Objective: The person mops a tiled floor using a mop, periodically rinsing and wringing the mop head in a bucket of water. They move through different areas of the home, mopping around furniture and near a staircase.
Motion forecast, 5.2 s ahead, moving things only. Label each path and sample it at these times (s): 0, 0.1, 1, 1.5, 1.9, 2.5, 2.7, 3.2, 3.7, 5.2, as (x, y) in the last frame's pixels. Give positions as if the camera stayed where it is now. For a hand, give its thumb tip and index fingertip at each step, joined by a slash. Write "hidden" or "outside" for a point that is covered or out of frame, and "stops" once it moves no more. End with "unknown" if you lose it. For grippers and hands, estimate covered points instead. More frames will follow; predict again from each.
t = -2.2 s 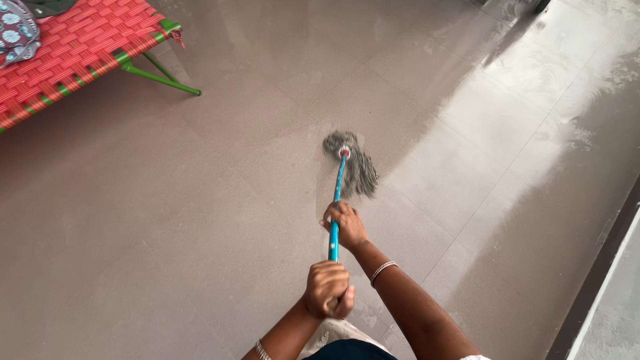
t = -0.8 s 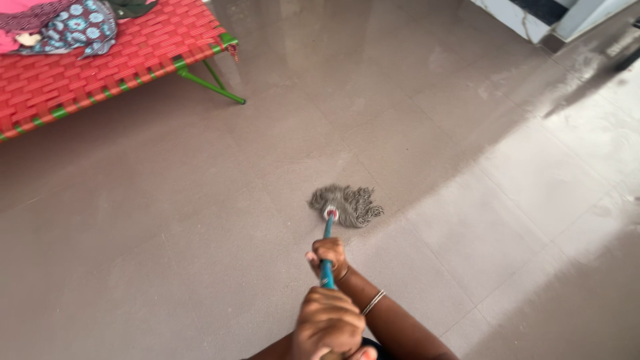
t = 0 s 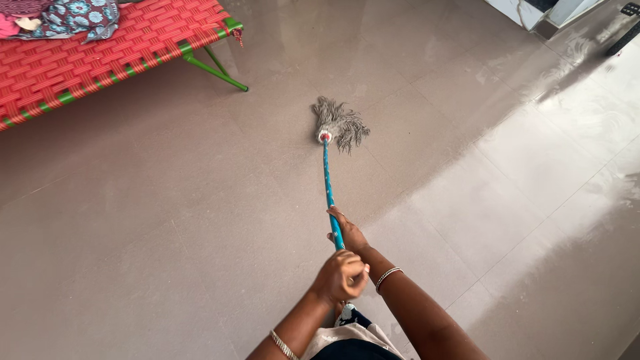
string mop with blue handle: (328, 182) (319, 197) (209, 275) (233, 155) (196, 137) (162, 113) (154, 85) (147, 55) (129, 80) (158, 279)
left hand: (366, 267)/(359, 280) (361, 289)/(345, 304) outside (250, 219)/(243, 234) (163, 173)/(155, 194) (128, 133)/(129, 154) (124, 104)/(117, 124) (95, 73)/(93, 87) outside outside/(10, 245)
right hand: (329, 237)/(329, 210) (320, 240)/(319, 223) (206, 285)/(228, 292) (246, 193)/(248, 180) (191, 175)/(206, 184) (157, 148)/(174, 161) (158, 125)/(177, 136) (153, 101)/(158, 99) (118, 118)/(125, 119) (179, 247)/(185, 259)

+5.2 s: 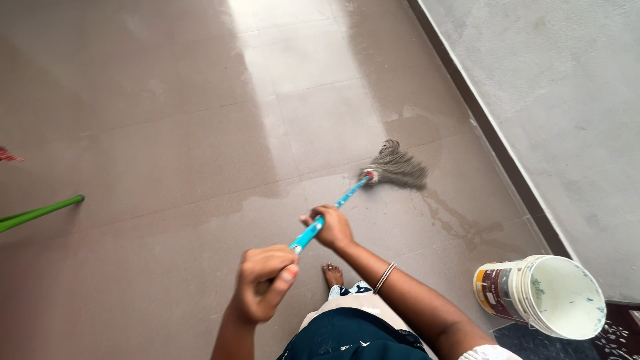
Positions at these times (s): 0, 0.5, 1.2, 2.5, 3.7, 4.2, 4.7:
string mop with blue handle: (346, 197) (306, 256) (413, 131) (509, 118) outside outside outside
left hand: (292, 269)/(291, 270) outside (402, 196)/(394, 205) (492, 138)/(483, 151) (554, 274)/(552, 253) outside outside
right hand: (302, 220)/(313, 221) (259, 284)/(276, 292) (374, 174)/(380, 177) (446, 154)/(448, 156) outside unknown

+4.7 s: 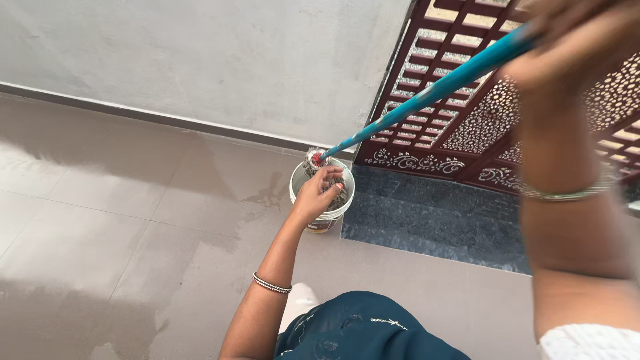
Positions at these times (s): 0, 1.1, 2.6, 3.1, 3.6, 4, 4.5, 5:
string mop with blue handle: (400, 112) (354, 97) (349, 84) (346, 96) (345, 118) (337, 89) (343, 105) (368, 154)
left hand: (340, 187)/(338, 171) (352, 111)/(336, 86) (350, 134)/(331, 112) (339, 141)/(323, 124) (334, 144)/(317, 128) (330, 137)/(314, 122) (342, 113)/(334, 109) (442, 104)/(437, 102)
right hand: outside (357, 65)/(362, 75) (346, 36)/(352, 49) (326, 105)/(332, 114) (324, 135)/(327, 141) (320, 79)/(327, 90) (327, 139)/(329, 137) (344, 194)/(343, 194)

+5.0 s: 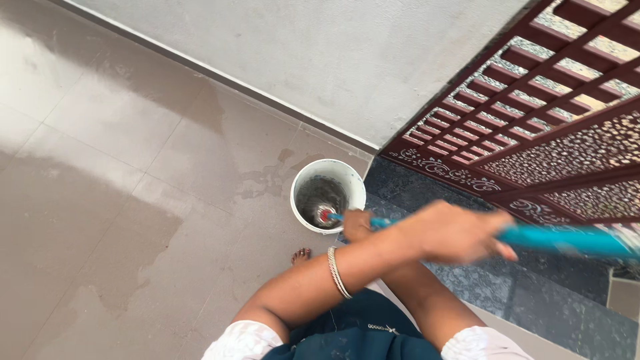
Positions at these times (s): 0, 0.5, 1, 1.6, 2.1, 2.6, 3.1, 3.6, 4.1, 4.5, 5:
string mop with blue handle: (380, 223) (367, 257) (366, 255) (382, 226) (389, 233) (362, 250) (352, 245) (341, 242) (360, 252) (351, 264) (339, 261)
left hand: (501, 254)/(494, 235) (310, 218)/(308, 217) (343, 215)/(355, 218) (396, 231)/(394, 233) (339, 176)/(365, 186) (350, 170)/(358, 158) (358, 170)/(327, 162) (359, 170)/(334, 150) (306, 150)/(332, 151) (321, 135)/(343, 140) (368, 159)/(362, 130)
right hand: (343, 235)/(342, 232) (378, 285)/(381, 285) (415, 311)/(430, 309) (380, 169)/(338, 176) (388, 171)/(359, 174) (357, 191)/(345, 196) (349, 192)/(342, 194) (364, 161)/(339, 172) (361, 154)/(344, 162) (344, 180)/(328, 188) (326, 192)/(328, 182)

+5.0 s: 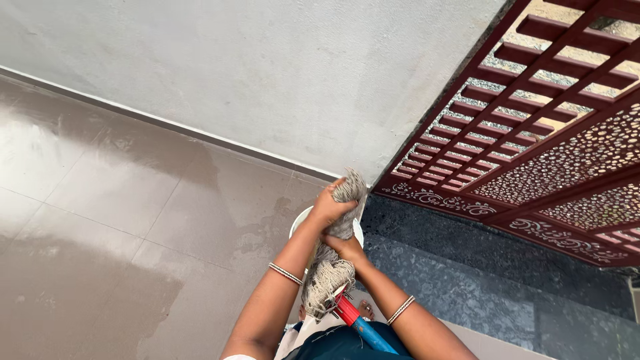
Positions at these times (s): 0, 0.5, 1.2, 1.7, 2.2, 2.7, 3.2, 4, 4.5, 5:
string mop with blue handle: (344, 307) (353, 301) (411, 300) (376, 314) (349, 298) (368, 296) (427, 288) (369, 303) (365, 288) (418, 280)
left hand: (357, 202)/(348, 176) (368, 205)/(345, 171) (317, 176)/(348, 159) (368, 185)/(361, 178) (350, 202)/(354, 185) (344, 178)/(333, 156) (308, 176)/(336, 157) (371, 203)/(366, 198) (357, 171)/(346, 173) (316, 181)/(350, 159)
right hand: (323, 238)/(323, 228) (334, 229)/(358, 206) (363, 210)/(331, 218) (337, 225)/(346, 208) (322, 233)/(352, 212) (333, 218)/(330, 212) (360, 200)/(335, 206) (325, 231)/(327, 223) (329, 224)/(334, 222) (358, 196)/(327, 204)

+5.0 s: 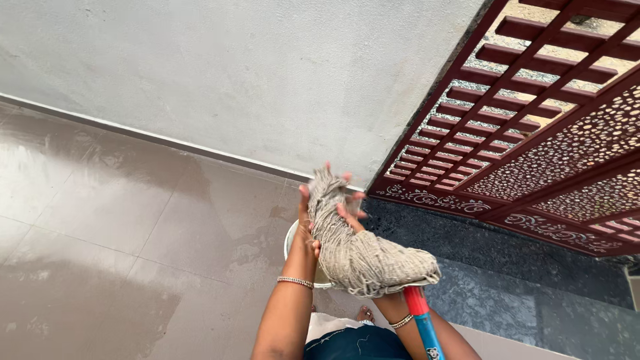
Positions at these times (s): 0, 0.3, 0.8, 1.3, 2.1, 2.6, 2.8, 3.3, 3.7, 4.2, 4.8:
string mop with blue handle: (409, 290) (412, 295) (369, 318) (343, 296) (375, 298) (389, 298) (357, 293) (337, 274) (327, 269) (316, 272) (345, 274)
left hand: (301, 194)/(335, 170) (293, 168)/(311, 164) (339, 161)/(337, 162) (371, 182)/(369, 161) (290, 166)/(311, 159) (293, 167)/(303, 170) (321, 154)/(311, 144) (388, 152)/(366, 113) (391, 175)/(386, 144) (359, 188)/(364, 161) (321, 290)/(319, 266)
right hand: (345, 206)/(314, 216) (385, 217)/(322, 217) (333, 239)/(332, 224) (324, 230)/(333, 211) (363, 206)/(317, 220) (381, 218)/(320, 225) (345, 216)/(331, 228) (337, 206)/(327, 208) (335, 211)/(339, 202) (318, 217)/(321, 213) (334, 206)/(316, 219)

